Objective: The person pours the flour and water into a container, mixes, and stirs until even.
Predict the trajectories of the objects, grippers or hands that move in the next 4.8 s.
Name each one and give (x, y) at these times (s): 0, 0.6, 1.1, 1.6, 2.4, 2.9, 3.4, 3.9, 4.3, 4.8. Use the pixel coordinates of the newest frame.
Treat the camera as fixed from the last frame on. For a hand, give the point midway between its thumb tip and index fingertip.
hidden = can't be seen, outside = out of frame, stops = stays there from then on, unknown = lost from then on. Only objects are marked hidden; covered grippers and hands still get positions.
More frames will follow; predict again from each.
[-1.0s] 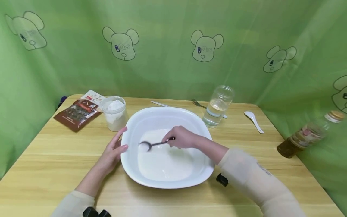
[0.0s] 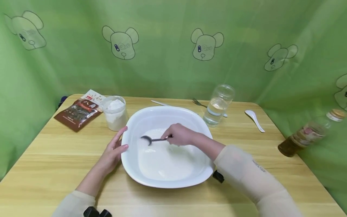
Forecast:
dark brown wooden spoon: (156, 140) (195, 142) (158, 140) (165, 149) (178, 165) (171, 133) (178, 159) (170, 130) (164, 159) (175, 130)
right hand: (176, 139) (211, 139) (178, 139) unknown

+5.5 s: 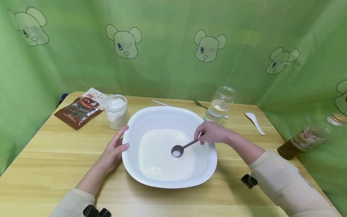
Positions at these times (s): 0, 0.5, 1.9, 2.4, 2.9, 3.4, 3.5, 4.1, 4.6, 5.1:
dark brown wooden spoon: (187, 146) (161, 143) (191, 139) (162, 153) (185, 134) (176, 162) (189, 157) (157, 140) (196, 144) (157, 140)
right hand: (204, 139) (182, 140) (208, 135) (183, 147) (202, 132) (196, 151) (206, 147) (177, 138) (212, 138) (178, 140)

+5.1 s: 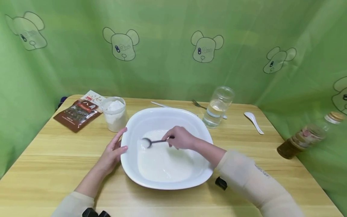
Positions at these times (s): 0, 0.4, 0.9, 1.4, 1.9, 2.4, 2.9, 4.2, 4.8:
dark brown wooden spoon: (156, 142) (192, 158) (162, 132) (184, 162) (164, 134) (187, 158) (163, 134) (162, 161) (171, 131)
right hand: (176, 141) (207, 148) (179, 133) (201, 151) (182, 134) (203, 148) (181, 135) (184, 153) (188, 130)

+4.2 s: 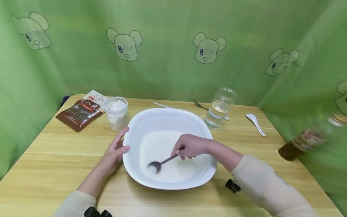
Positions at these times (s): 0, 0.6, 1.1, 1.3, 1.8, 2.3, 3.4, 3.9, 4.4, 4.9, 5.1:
dark brown wooden spoon: (164, 162) (173, 131) (175, 166) (194, 149) (161, 140) (200, 148) (194, 141) (157, 151) (194, 144) (157, 147) (170, 166)
right hand: (186, 153) (190, 131) (193, 155) (210, 142) (180, 140) (213, 143) (210, 137) (178, 147) (209, 139) (178, 144) (190, 156)

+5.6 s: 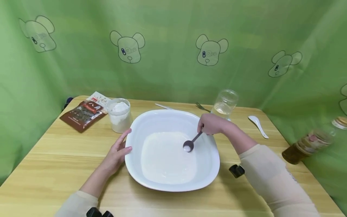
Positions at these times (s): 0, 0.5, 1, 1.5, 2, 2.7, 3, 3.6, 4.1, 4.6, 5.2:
dark brown wooden spoon: (194, 140) (173, 130) (175, 167) (186, 131) (166, 164) (171, 135) (166, 162) (173, 152) (178, 144) (192, 139) (182, 165)
right hand: (210, 131) (189, 127) (193, 155) (201, 128) (187, 154) (189, 133) (189, 153) (196, 147) (198, 142) (208, 137) (201, 154)

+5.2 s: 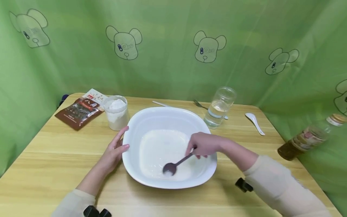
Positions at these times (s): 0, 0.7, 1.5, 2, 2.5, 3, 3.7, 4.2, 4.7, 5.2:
dark brown wooden spoon: (179, 163) (159, 153) (164, 136) (181, 149) (186, 139) (187, 140) (186, 143) (185, 142) (185, 138) (206, 126)
right hand: (199, 152) (180, 147) (183, 136) (198, 145) (206, 134) (207, 136) (207, 140) (207, 140) (207, 138) (230, 131)

